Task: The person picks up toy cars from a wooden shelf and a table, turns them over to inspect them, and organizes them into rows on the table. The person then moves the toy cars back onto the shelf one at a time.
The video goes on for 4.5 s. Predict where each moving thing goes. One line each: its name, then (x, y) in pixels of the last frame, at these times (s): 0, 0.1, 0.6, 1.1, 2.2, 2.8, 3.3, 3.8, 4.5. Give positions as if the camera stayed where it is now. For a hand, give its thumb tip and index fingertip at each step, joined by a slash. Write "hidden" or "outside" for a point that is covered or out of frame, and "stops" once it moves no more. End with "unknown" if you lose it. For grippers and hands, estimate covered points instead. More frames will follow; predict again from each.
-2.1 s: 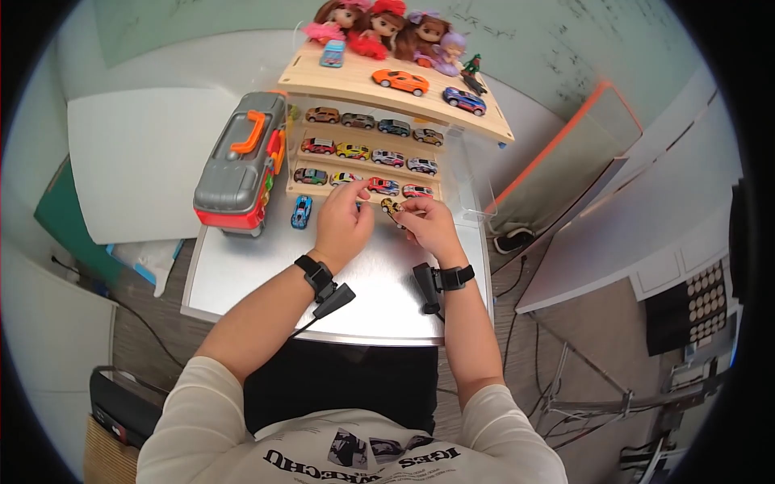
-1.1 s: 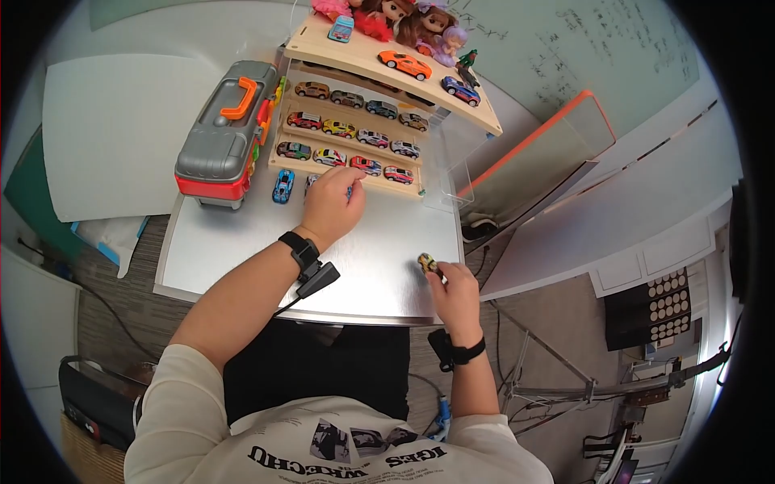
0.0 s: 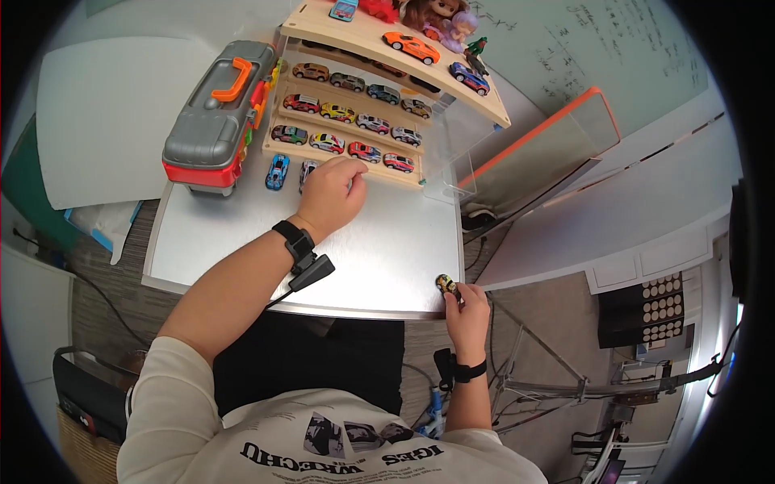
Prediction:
yellow and black toy car: (447, 286) (447, 287) (369, 190) (369, 190) (363, 182) (384, 172) (377, 173) (384, 168) (389, 174)
left hand: (358, 176)/(362, 170) (358, 177)/(363, 171) (357, 175)/(361, 170) (351, 170)/(354, 162) (346, 174)/(347, 165) (358, 178)/(372, 153) (362, 185)/(372, 157) (368, 191)/(375, 159) (373, 193)/(373, 158)
right hand: (449, 295)/(457, 285) (450, 297)/(458, 287) (445, 297)/(460, 283) (442, 294)/(456, 281) (360, 195)/(369, 188) (385, 173)/(383, 170) (380, 162)/(376, 173) (389, 163)/(381, 168) (389, 173)/(384, 173)

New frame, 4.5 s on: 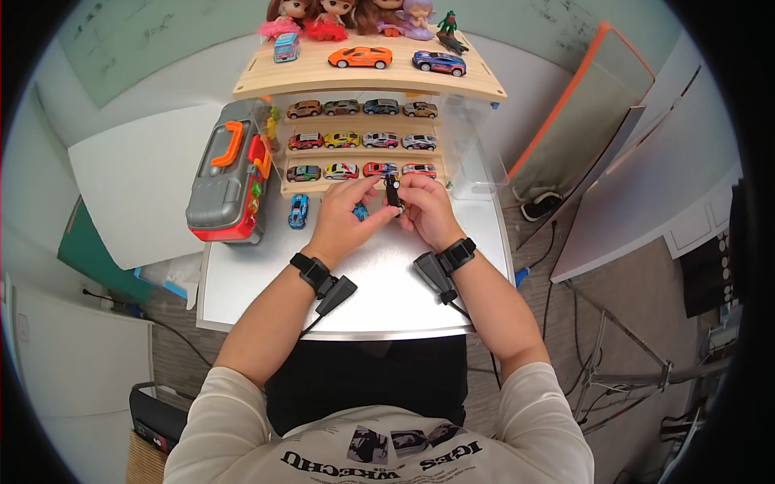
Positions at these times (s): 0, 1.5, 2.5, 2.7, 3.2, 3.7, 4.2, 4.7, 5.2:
yellow and black toy car: (392, 191) (381, 200) stops
left hand: (387, 212)/(379, 177) (395, 220)/(386, 174) (391, 216)/(382, 180) (389, 212)/(381, 183) (391, 216)/(381, 183) (390, 214)/(380, 183) (385, 205)/(370, 187) (375, 195)/(369, 191) (375, 196)/(368, 195)

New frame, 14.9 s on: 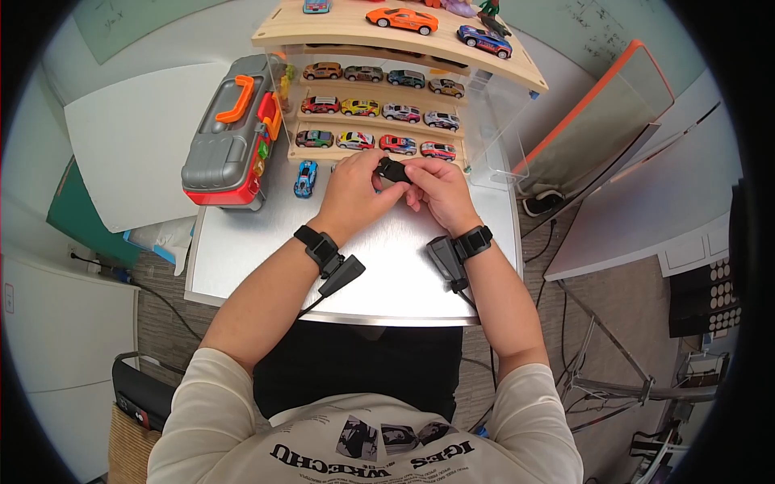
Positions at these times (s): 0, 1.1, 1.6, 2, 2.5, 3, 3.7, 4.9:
yellow and black toy car: (392, 171) (392, 170) (391, 170) (393, 169) (394, 171) (396, 171) (399, 181) (400, 186)
left hand: (399, 188)/(385, 158) (399, 187)/(385, 160) (399, 186)/(384, 160) (399, 184)/(386, 159) (398, 182)/(385, 159) (397, 177)/(387, 158) (370, 176)/(378, 147) (379, 203)/(395, 167)
right hand: (410, 167)/(398, 166) (411, 167)/(397, 165) (411, 166)/(398, 166) (412, 165)/(398, 166) (415, 163)/(399, 166) (419, 160)/(402, 163) (409, 176)/(414, 168) (403, 202)/(416, 198)

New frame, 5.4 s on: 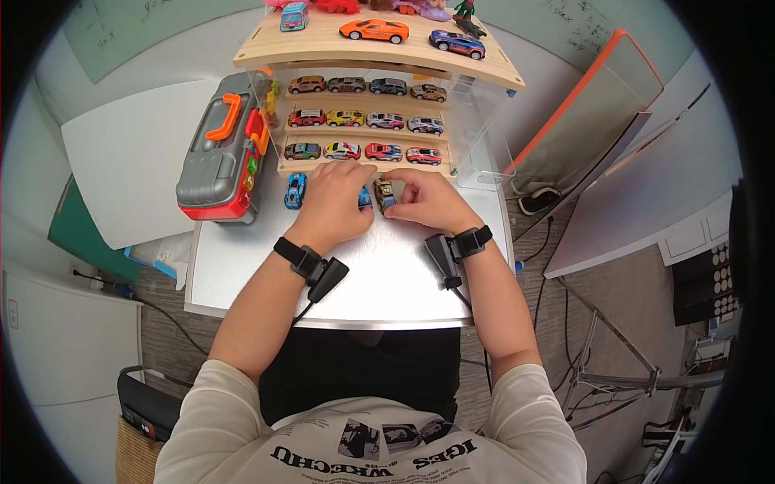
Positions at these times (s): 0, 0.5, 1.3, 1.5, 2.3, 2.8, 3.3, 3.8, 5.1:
left hand: (363, 206)/(371, 167) (366, 209)/(380, 174) (374, 203)/(377, 177) (375, 201)/(379, 177) (370, 209)/(384, 177) (371, 204)/(379, 173) stops

